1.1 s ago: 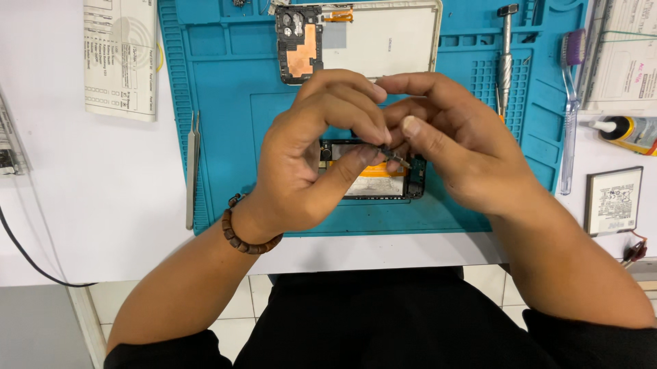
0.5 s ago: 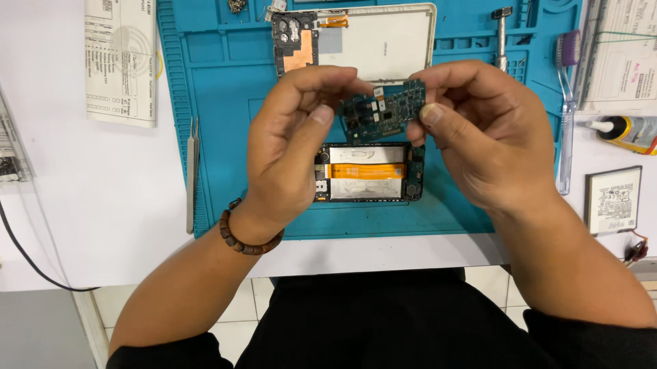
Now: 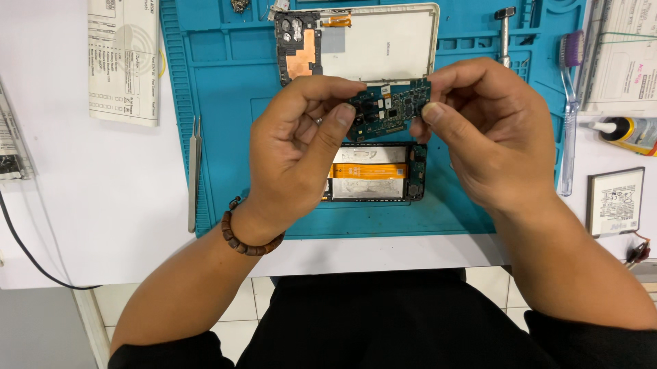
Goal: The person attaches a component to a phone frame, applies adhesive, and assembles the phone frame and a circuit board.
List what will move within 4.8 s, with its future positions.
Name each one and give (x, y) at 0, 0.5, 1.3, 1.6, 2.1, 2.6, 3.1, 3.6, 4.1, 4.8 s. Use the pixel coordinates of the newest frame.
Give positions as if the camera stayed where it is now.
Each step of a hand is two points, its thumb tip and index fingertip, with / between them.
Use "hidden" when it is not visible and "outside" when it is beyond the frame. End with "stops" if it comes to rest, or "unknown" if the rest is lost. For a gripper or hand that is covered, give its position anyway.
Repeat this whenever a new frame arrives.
green circuit board: (388, 110) (399, 102) (386, 94) (348, 88) (338, 88) (339, 90) (333, 88) (373, 120) (400, 108) (408, 110)
black phone frame with orange ribbon cable: (364, 172) (364, 172) (364, 172) (364, 172) (364, 172) (364, 172) (364, 172) (364, 172) (358, 174) (343, 157)
left hand: (346, 111)/(356, 89) (341, 107)/(354, 74) (361, 113)/(339, 51) (333, 97)/(320, 58) (335, 98)/(325, 57) (338, 100)/(333, 66) (326, 95)/(324, 67) (364, 124)/(370, 104) (319, 229)/(327, 152) (307, 207)/(328, 123)
right hand: (425, 108)/(428, 89) (430, 99)/(431, 83) (412, 105)/(424, 76) (426, 100)/(425, 78) (416, 107)/(418, 110) (418, 108)/(424, 111) (474, 91)/(483, 95) (405, 129)/(403, 102) (432, 105)/(434, 94) (439, 104)/(430, 102)

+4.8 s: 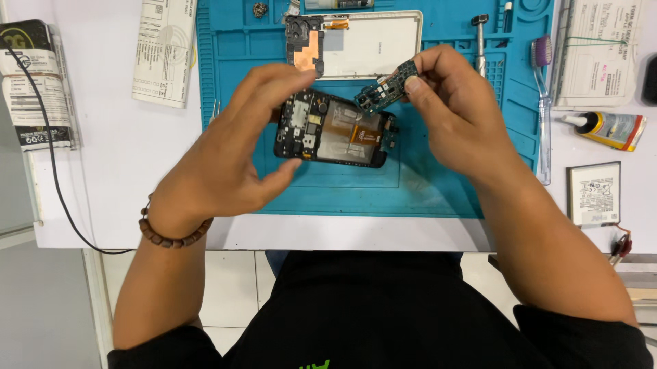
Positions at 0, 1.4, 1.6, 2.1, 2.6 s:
green circuit board: (388, 88) (407, 61) (401, 63) (396, 66) (393, 71)
black phone frame with orange ribbon cable: (335, 129) (380, 86) (384, 90) stops
left hand: (299, 160)/(314, 80) (371, 97)/(350, 33) (373, 105)/(350, 43) (362, 99)/(352, 42) (359, 101)/(352, 48)
right hand: (413, 82)/(406, 82) (435, 68)/(445, 54) (428, 68)/(439, 58) (420, 70)/(434, 63) (416, 70)/(431, 69)

